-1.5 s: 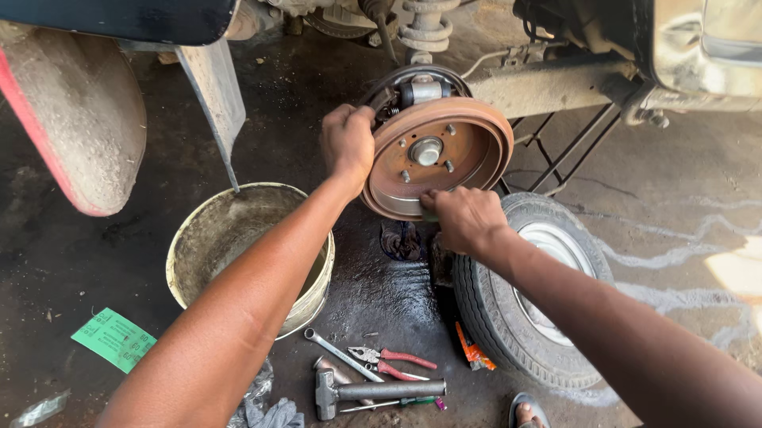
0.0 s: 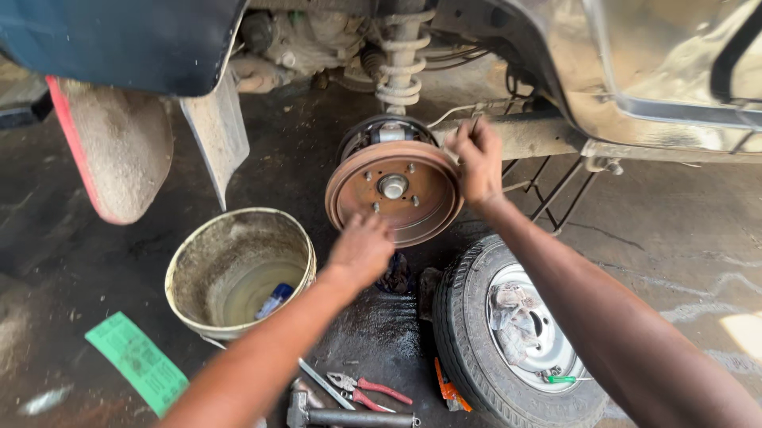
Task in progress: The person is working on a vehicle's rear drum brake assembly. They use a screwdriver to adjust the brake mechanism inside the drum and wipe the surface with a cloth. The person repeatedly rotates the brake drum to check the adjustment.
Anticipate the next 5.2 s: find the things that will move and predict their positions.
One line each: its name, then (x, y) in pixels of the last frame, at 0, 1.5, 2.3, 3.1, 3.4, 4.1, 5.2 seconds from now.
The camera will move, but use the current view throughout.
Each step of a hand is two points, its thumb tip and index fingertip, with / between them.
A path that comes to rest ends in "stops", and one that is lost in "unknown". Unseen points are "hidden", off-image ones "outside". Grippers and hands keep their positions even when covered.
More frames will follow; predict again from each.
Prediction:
left hand: (380, 245)/(383, 234) (418, 240)/(419, 241) (411, 234)/(412, 235) (402, 227)/(403, 235) (370, 241)/(366, 246) (383, 241)/(385, 242) (388, 246)/(386, 246)
right hand: (446, 144)/(453, 143) (381, 138)/(413, 138) (452, 134)/(452, 152) (436, 120)/(443, 113) (419, 110)/(426, 105) (454, 143)/(448, 157) (389, 100)/(398, 111)

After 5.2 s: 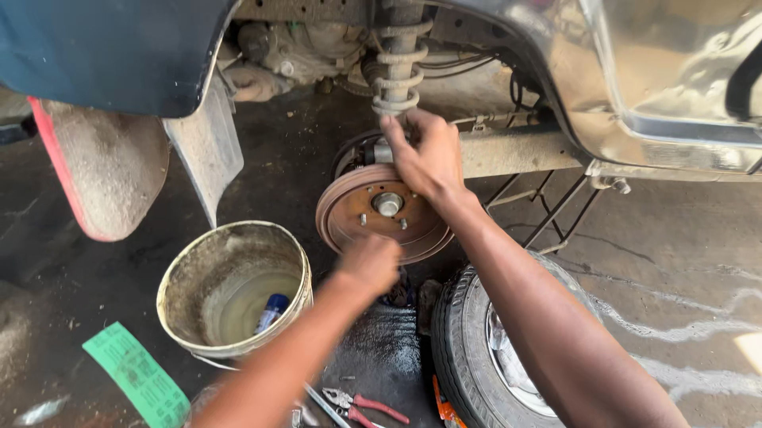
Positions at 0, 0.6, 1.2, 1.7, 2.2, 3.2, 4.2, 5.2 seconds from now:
left hand: (385, 265)/(384, 265) (380, 259)/(380, 258) (406, 253)/(413, 249) (406, 246)/(410, 245) (412, 256)/(415, 248) (379, 257)/(379, 261) (382, 260)/(379, 264) (367, 251)/(366, 251)
right hand: (379, 121)/(391, 130) (461, 151)/(441, 165) (453, 157)/(437, 174) (461, 148)/(451, 164) (405, 106)/(419, 122) (458, 155)/(449, 174) (469, 158)/(463, 181) (439, 122)/(438, 139)

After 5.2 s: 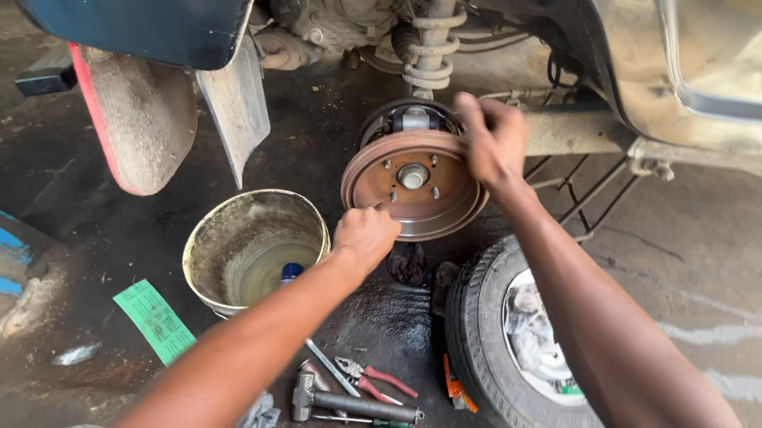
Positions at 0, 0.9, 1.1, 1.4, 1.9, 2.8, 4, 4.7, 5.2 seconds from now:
left hand: (380, 230)/(378, 230) (416, 235)/(425, 233) (399, 235)/(399, 241) (428, 224)/(436, 221) (419, 229)/(420, 231) (451, 205)/(452, 211) (371, 167)/(366, 170) (368, 220)/(366, 213) (412, 255)/(415, 243)
right hand: (465, 99)/(462, 119) (481, 154)/(485, 174) (489, 157)/(488, 173) (486, 157)/(483, 170) (485, 156)/(476, 172) (485, 159)/(480, 175) (486, 162)/(485, 182) (459, 231)/(474, 232) (439, 261)/(440, 242)

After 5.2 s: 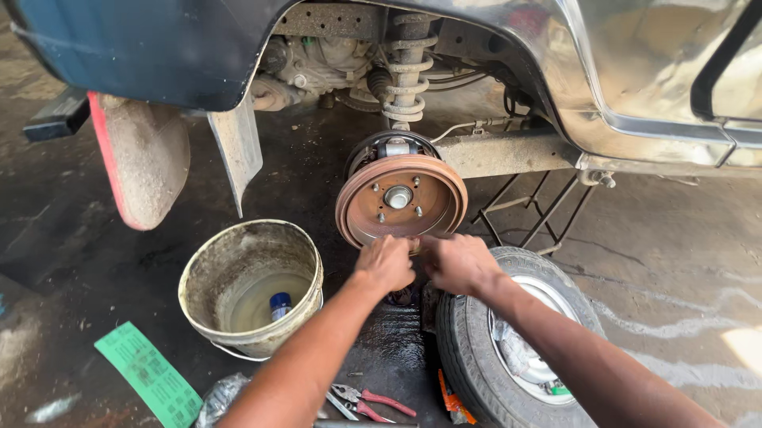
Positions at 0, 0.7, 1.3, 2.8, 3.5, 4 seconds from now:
left hand: (406, 267)/(407, 256) (393, 159)/(376, 141) (396, 173)/(379, 156) (391, 176)/(380, 141) (387, 175)/(376, 145) (379, 178)/(387, 147)
right hand: (431, 270)/(430, 253) (369, 285)/(382, 236) (378, 263)/(384, 247) (371, 263)/(380, 246) (346, 276)/(370, 246) (408, 269)/(412, 245)

